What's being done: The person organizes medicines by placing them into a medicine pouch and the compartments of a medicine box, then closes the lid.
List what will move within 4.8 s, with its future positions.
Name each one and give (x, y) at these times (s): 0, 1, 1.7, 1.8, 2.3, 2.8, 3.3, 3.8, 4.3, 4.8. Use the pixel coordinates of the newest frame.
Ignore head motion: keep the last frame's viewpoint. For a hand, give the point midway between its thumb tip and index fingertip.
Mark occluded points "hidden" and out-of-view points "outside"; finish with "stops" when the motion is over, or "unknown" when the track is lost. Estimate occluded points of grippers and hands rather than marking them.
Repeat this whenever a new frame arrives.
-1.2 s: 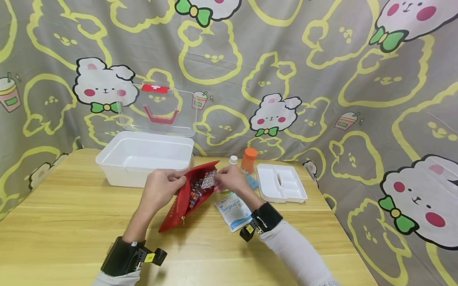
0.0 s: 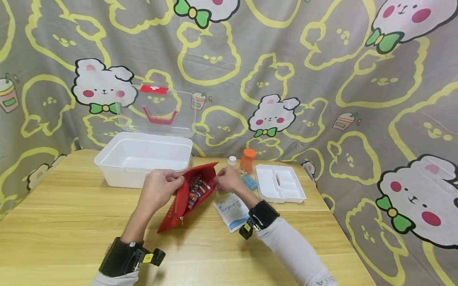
white and blue packet: (233, 213) (234, 212) (232, 212) (231, 211) (229, 196) (228, 186) (216, 183) (201, 186) (199, 189) (198, 189)
right hand: (215, 182) (239, 208) (240, 203) (239, 201) (235, 186) (233, 176) (224, 176) (208, 182) (204, 188) (204, 192)

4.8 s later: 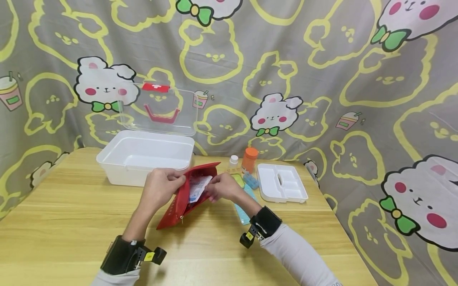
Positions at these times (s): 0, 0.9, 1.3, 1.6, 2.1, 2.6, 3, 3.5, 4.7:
teal packet: (243, 212) (246, 209) (246, 208) (246, 209) (239, 200) (243, 198) (245, 202) (237, 199) (211, 189)
right hand: (205, 191) (238, 205) (238, 210) (239, 210) (245, 206) (247, 199) (251, 192) (247, 192) (220, 185)

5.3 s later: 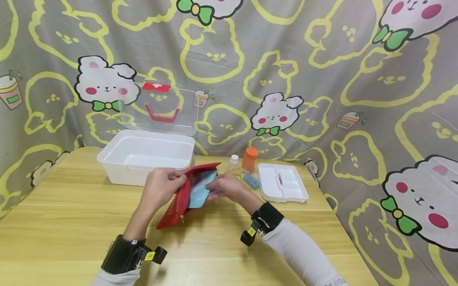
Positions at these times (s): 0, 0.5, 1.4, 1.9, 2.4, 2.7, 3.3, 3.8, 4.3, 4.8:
green pill case: (228, 184) (228, 184) (228, 184) (226, 183) (228, 182) (229, 181) (231, 178) (217, 183) (201, 189) (198, 189)
right hand: (207, 189) (202, 193) (218, 178) (232, 183) (231, 189) (234, 178) (237, 169) (223, 174) (204, 179) (197, 182)

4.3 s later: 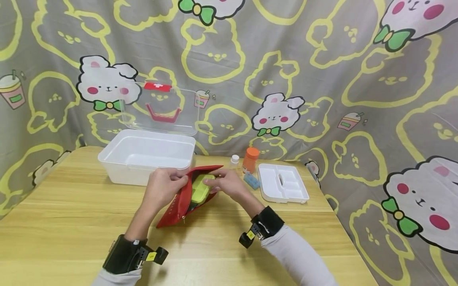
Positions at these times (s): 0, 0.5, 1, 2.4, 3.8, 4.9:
red zippered pouch: (187, 196) (187, 197) (187, 197) (190, 197) (192, 191) (209, 190)
teal packet: (200, 192) (200, 192) (200, 192) (204, 194) (208, 195) (225, 185)
green pill case: (202, 188) (199, 189) (197, 189) (199, 190) (197, 193) (211, 186)
left hand: (186, 179) (187, 179) (187, 178) (185, 178) (164, 188) (172, 177)
right hand: (205, 179) (198, 181) (200, 184) (217, 175) (227, 174) (249, 178)

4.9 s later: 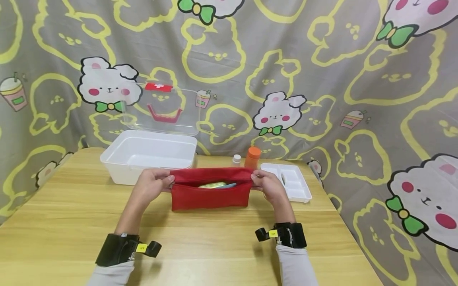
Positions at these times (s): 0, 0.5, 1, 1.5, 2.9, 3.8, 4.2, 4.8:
red zippered pouch: (211, 190) (213, 191) (208, 193) (219, 191) (202, 188) stops
left hand: (173, 177) (180, 179) (185, 178) (195, 183) (170, 171) (163, 173) (164, 175) (164, 182)
right hand: (251, 177) (249, 175) (210, 183) (190, 194) (234, 182) (247, 181) (241, 184) (239, 189)

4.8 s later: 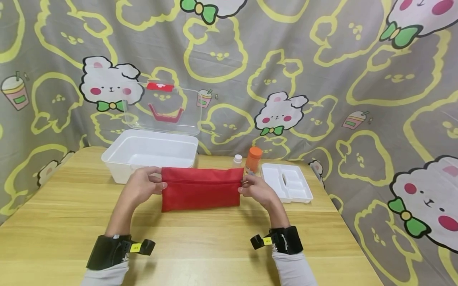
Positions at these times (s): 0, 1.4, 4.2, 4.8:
red zippered pouch: (202, 188) (197, 164) (153, 153) (152, 155)
left hand: (165, 182) (156, 155) unknown
right hand: (240, 190) (236, 164) (180, 145) unknown

